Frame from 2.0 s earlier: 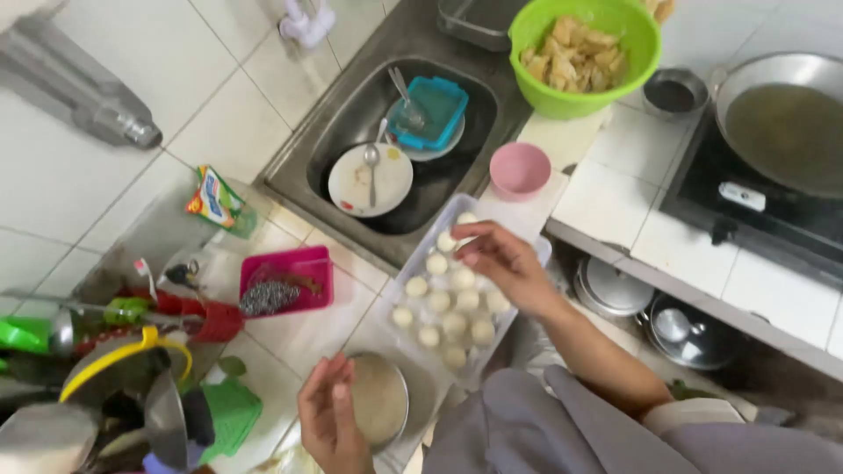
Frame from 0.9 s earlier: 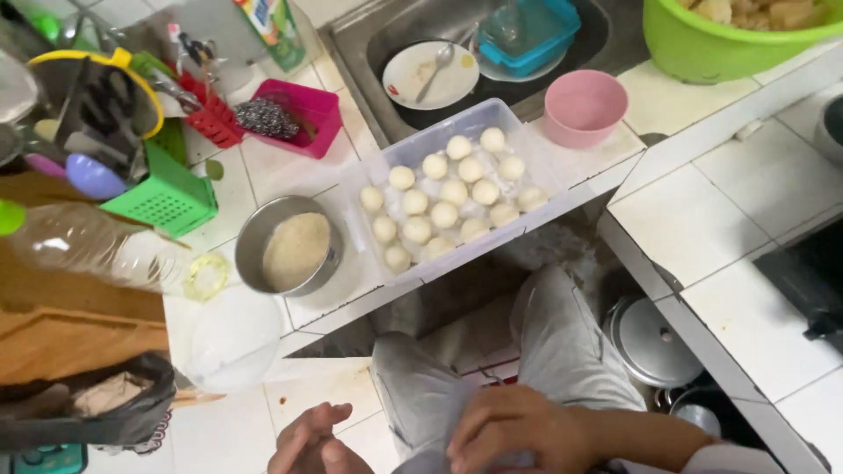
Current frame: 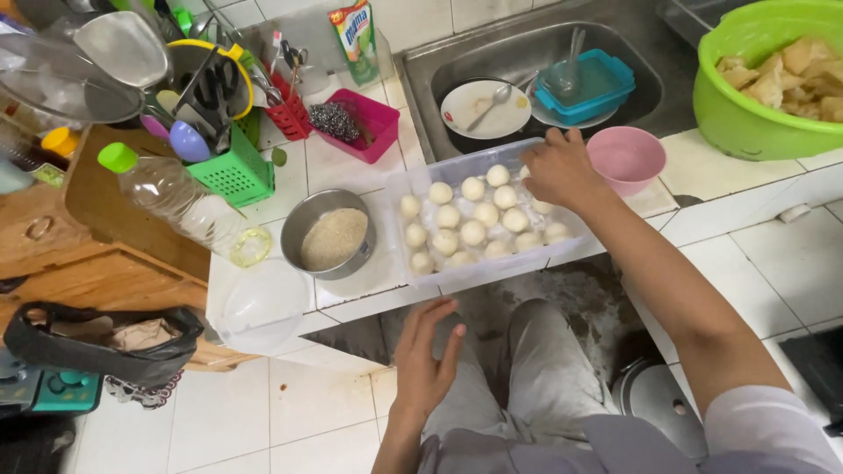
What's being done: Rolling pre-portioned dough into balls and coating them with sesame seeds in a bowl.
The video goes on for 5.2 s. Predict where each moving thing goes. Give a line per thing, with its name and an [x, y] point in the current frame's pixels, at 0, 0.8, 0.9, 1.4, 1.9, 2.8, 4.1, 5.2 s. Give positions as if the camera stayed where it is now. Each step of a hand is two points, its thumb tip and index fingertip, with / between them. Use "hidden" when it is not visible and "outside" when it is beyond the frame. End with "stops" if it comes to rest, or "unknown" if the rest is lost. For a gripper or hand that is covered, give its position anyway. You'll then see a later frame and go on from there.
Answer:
white dough ball: [528, 171] [527, 165] [521, 153] [489, 237] [476, 239] [485, 242] [615, 164] [504, 152]
left hand: [458, 329]/[455, 307] [437, 304]/[441, 295] [437, 296]/[442, 287] [450, 187]/[507, 184] [423, 193]/[485, 183] [445, 196]/[490, 179] [457, 252]/[477, 246] [332, 321]/[348, 309]
right hand: [528, 178]/[530, 166] [525, 181]/[524, 162] [515, 173]/[511, 152] [474, 257]/[475, 209] [461, 258]/[462, 221] [478, 257]/[475, 218] [618, 161]/[607, 160] [501, 171]/[498, 141]

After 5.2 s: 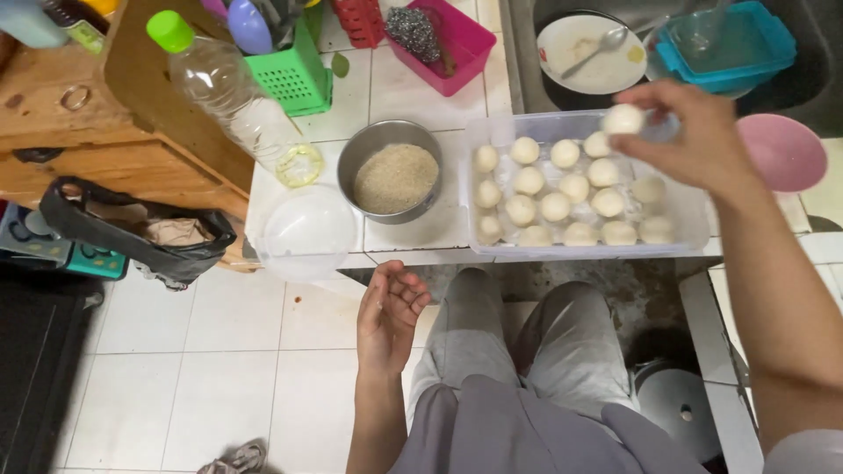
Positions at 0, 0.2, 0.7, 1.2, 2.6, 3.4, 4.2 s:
white dough ball: [623, 121] [452, 148] [385, 183] [385, 183] [385, 183] [382, 200] [545, 294]
metal bowl of sesame seeds: [390, 171] [390, 171] [398, 168] [393, 165] [385, 172] [378, 181] [559, 284]
clear plastic tray of dough balls: [586, 186] [586, 186] [586, 186] [586, 186] [586, 186] [578, 176] [470, 182]
left hand: [381, 277]/[400, 267] [353, 288]/[373, 274] [327, 283]/[329, 265] [308, 273]/[313, 257] [394, 123]/[413, 161] [330, 183]/[328, 195] [505, 238]/[492, 243]
right hand: [613, 144]/[619, 105] [453, 172]/[447, 134] [430, 134]/[435, 120] [438, 139]/[434, 121] [600, 274]/[598, 250] [678, 227]/[710, 211] [646, 251]/[639, 214]

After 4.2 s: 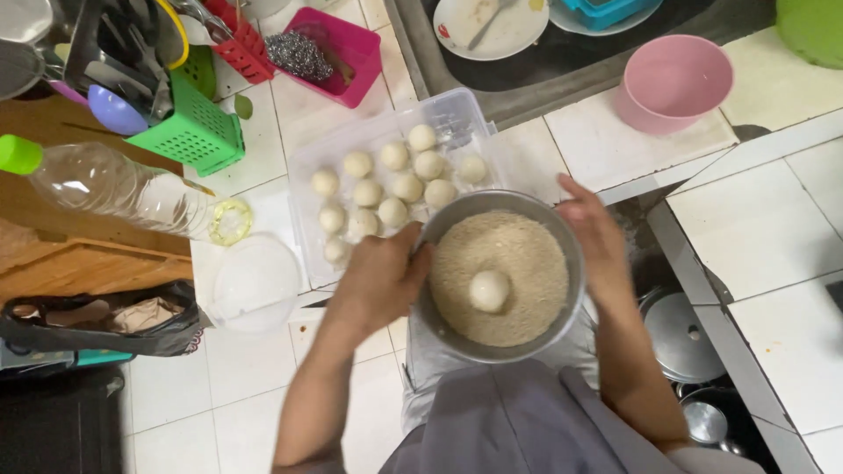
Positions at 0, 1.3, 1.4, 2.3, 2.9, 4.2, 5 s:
white dough ball: [489, 290] [634, 286] [642, 265] [626, 212] [578, 170] stops
metal bowl of sesame seeds: [498, 276] [651, 262] [667, 246] [629, 179] [577, 150] stops
left hand: [428, 249]/[420, 255] [555, 266]/[550, 238] [551, 265]/[549, 239] [524, 274]/[539, 256] [520, 273]/[538, 269] [458, 375]/[475, 354] [560, 340]/[530, 278]
right hand: [572, 220]/[563, 180] [716, 280]/[713, 246] [728, 276]/[724, 242] [697, 197]/[681, 168] [666, 151]/[676, 124] [634, 345]/[620, 303] [520, 363]/[546, 295]

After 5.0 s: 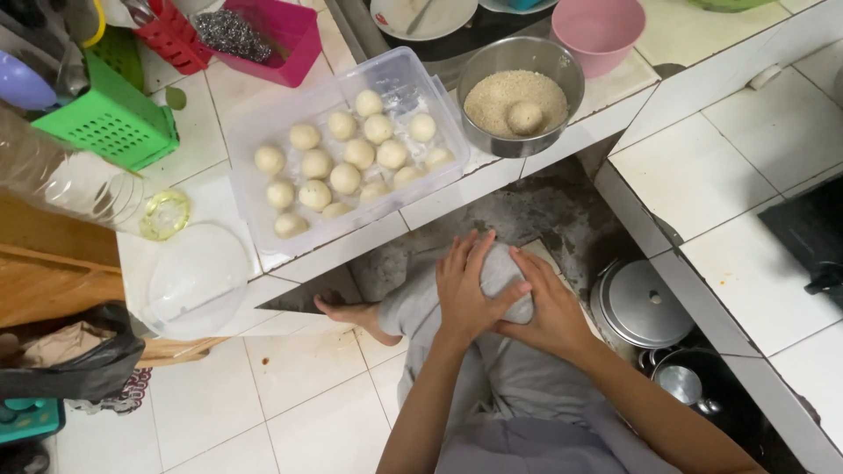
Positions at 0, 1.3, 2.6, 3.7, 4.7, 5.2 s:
white dough ball: [524, 117] [524, 117] [516, 111] [523, 41] [522, 37] [520, 50]
left hand: [531, 288]/[493, 233] [520, 213]/[523, 198] [480, 99]/[477, 69] [509, 13]/[500, 45] [506, 8]/[493, 54] [483, 21]/[481, 46]
right hand: [495, 325]/[512, 249] [583, 126]/[583, 109] [528, 129]/[508, 105] [528, 71]/[512, 33] [523, 67]/[516, 26] [520, 71]/[514, 32]

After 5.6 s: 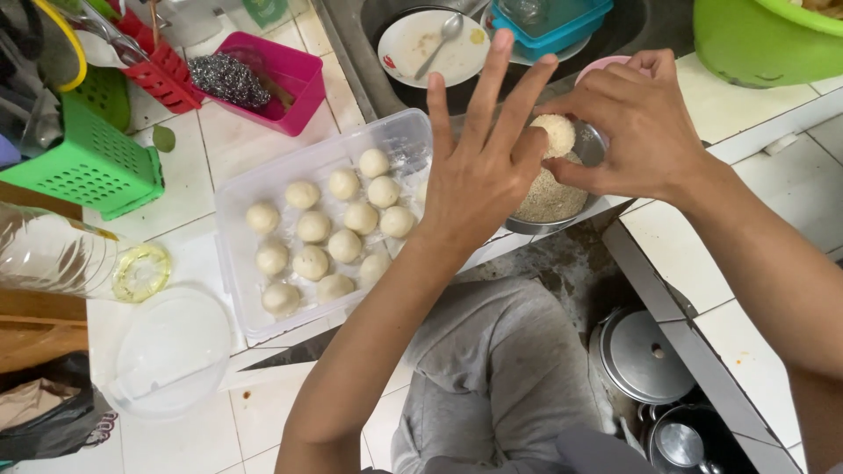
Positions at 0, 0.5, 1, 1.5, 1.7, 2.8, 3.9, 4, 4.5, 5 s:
white dough ball: [552, 136] [555, 140] [556, 142] [532, 181] [530, 181] [526, 177] [508, 180] [507, 180] [523, 174] [535, 162]
left hand: [534, 109]/[530, 147] [512, 115]/[501, 128] [452, 130]/[496, 88] [489, 136]/[505, 108] [502, 138]/[494, 137] [507, 159]/[494, 149] [497, 150]/[496, 138] [494, 151]/[492, 138] [496, 156]/[495, 140] [496, 157]/[497, 142]
right hand: [548, 161]/[543, 114] [550, 163]/[550, 119] [556, 167]/[551, 121] [550, 182]/[530, 137] [539, 198]/[538, 174] [551, 198]/[518, 158] [516, 205]/[502, 168] [509, 205]/[497, 172] [525, 197]/[507, 164] [535, 198]/[524, 151]

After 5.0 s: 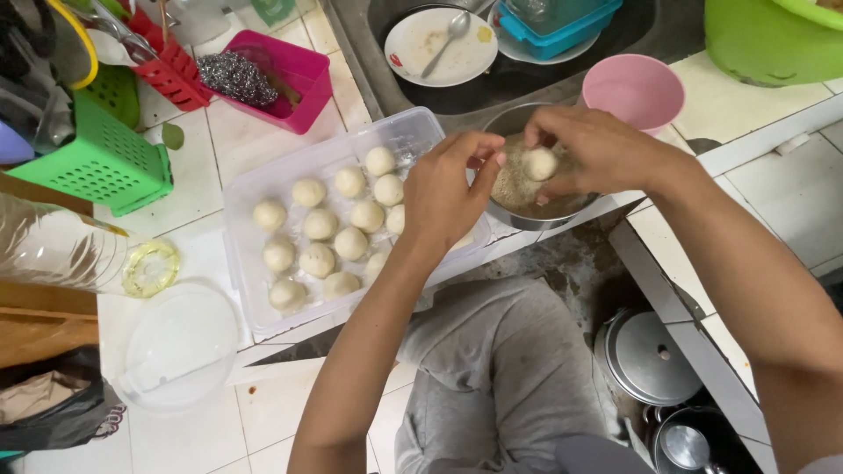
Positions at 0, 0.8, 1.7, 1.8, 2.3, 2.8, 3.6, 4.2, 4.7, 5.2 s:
white dough ball: [539, 163] [537, 167] [534, 148] [536, 151] [543, 147] [524, 139] [536, 156] [540, 151] [533, 150] [543, 152]
left hand: [500, 158]/[501, 143] [505, 158]/[506, 141] [505, 75]/[561, 108] [509, 68]/[566, 101] [533, 70]/[570, 97] [480, 69]/[558, 87] [493, 73]/[564, 91] [494, 68]/[558, 106] [514, 72]/[562, 116] [519, 66]/[565, 99]
right hand: [539, 199]/[528, 152] [547, 201]/[525, 152] [531, 187]/[518, 121] [529, 183]/[520, 122] [525, 176]/[528, 127] [528, 176]/[528, 113] [525, 203]/[521, 117] [529, 184]/[527, 128] [526, 185]/[523, 115] [527, 186]/[529, 127]

